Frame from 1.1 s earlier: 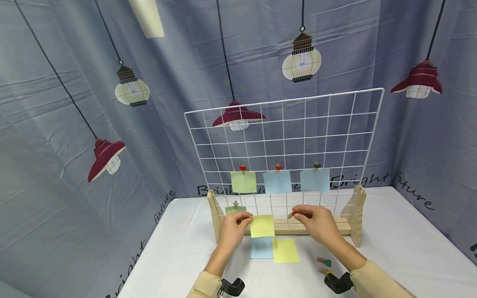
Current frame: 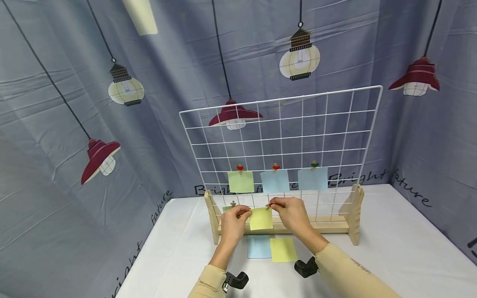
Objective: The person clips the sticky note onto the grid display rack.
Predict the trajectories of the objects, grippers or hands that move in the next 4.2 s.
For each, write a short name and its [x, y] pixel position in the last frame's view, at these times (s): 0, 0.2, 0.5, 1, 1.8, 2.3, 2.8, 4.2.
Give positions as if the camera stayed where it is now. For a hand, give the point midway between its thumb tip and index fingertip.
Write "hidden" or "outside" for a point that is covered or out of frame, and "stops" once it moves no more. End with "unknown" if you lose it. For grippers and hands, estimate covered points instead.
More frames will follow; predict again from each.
left hand: [257, 211] [258, 211] [258, 210] [259, 209] [258, 210] [256, 212] [259, 216] [251, 234]
right hand: [276, 204] [274, 203] [271, 204] [268, 204] [270, 202] [275, 205] [283, 213] [331, 236]

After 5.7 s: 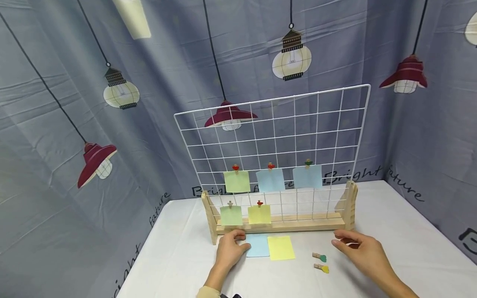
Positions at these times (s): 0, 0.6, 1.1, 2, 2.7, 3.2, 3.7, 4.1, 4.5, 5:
light blue sticky note: [258, 245] [257, 244] [256, 245] [252, 238] [255, 231] [255, 231] [256, 233] stops
left hand: [254, 240] [255, 241] [252, 239] [248, 232] [250, 224] [250, 225] stops
right hand: [340, 237] [342, 243] [341, 242] [336, 242] [331, 246] [330, 252] [327, 257] [327, 258] [327, 257] [330, 250]

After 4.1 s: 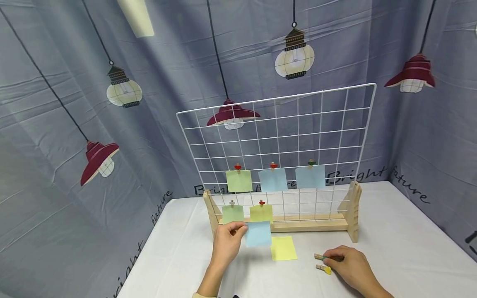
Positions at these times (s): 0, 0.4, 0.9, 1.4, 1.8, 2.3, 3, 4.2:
light blue sticky note: [258, 233] [259, 234] [260, 234] [263, 235] [265, 235] [266, 235] [281, 228] [291, 217]
wooden clip with green heart: [320, 257] [321, 257] [324, 254] [326, 243] [323, 233] [322, 225] [308, 215] [297, 202]
left hand: [253, 226] [255, 227] [256, 226] [259, 226] [261, 226] [262, 226] [277, 219] [287, 209]
right hand: [329, 259] [330, 258] [332, 252] [333, 241] [331, 231] [330, 223] [317, 212] [306, 200]

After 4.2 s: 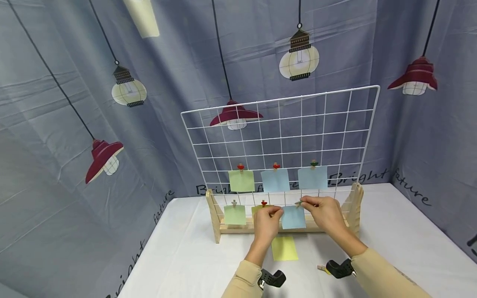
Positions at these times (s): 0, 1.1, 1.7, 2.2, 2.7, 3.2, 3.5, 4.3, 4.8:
left hand: [289, 209] [290, 207] [287, 209] [286, 211] [285, 213] [281, 217] [276, 218] [268, 221] [272, 228]
right hand: [308, 200] [301, 201] [303, 200] [305, 205] [310, 211] [318, 217] [327, 220] [345, 231] [345, 234]

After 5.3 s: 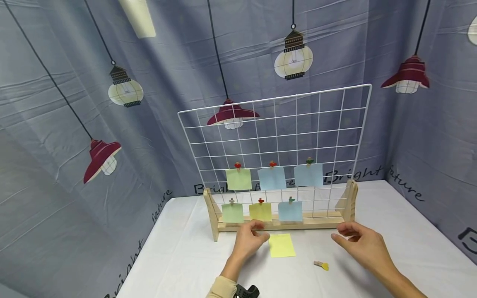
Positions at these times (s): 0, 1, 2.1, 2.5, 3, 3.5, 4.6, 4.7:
yellow sticky note: [282, 245] [282, 245] [280, 245] [278, 242] [275, 235] [273, 232] stops
left hand: [273, 231] [277, 239] [276, 238] [274, 232] [271, 226] [268, 224] stops
right hand: [341, 233] [344, 235] [344, 237] [341, 237] [339, 238] [336, 242] [330, 263] [330, 264]

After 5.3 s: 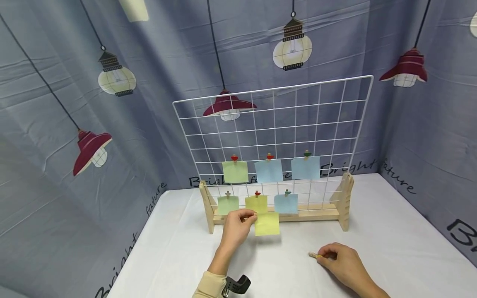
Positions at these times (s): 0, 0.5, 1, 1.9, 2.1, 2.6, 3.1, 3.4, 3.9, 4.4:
yellow sticky note: [267, 223] [266, 224] [268, 225] [269, 223] [270, 222] [285, 219] [303, 216] [310, 215] [319, 208] [320, 205]
wooden clip with yellow heart: [315, 256] [316, 254] [320, 234] [320, 213] [320, 213] [319, 212] [318, 206] [318, 203] [320, 196] [322, 193]
left hand: [263, 217] [262, 216] [264, 216] [265, 214] [266, 214] [281, 210] [298, 207] [305, 204] [314, 198] [315, 195]
right hand: [325, 258] [325, 256] [328, 235] [326, 211] [327, 211] [327, 209] [327, 203] [327, 200] [329, 194] [330, 190]

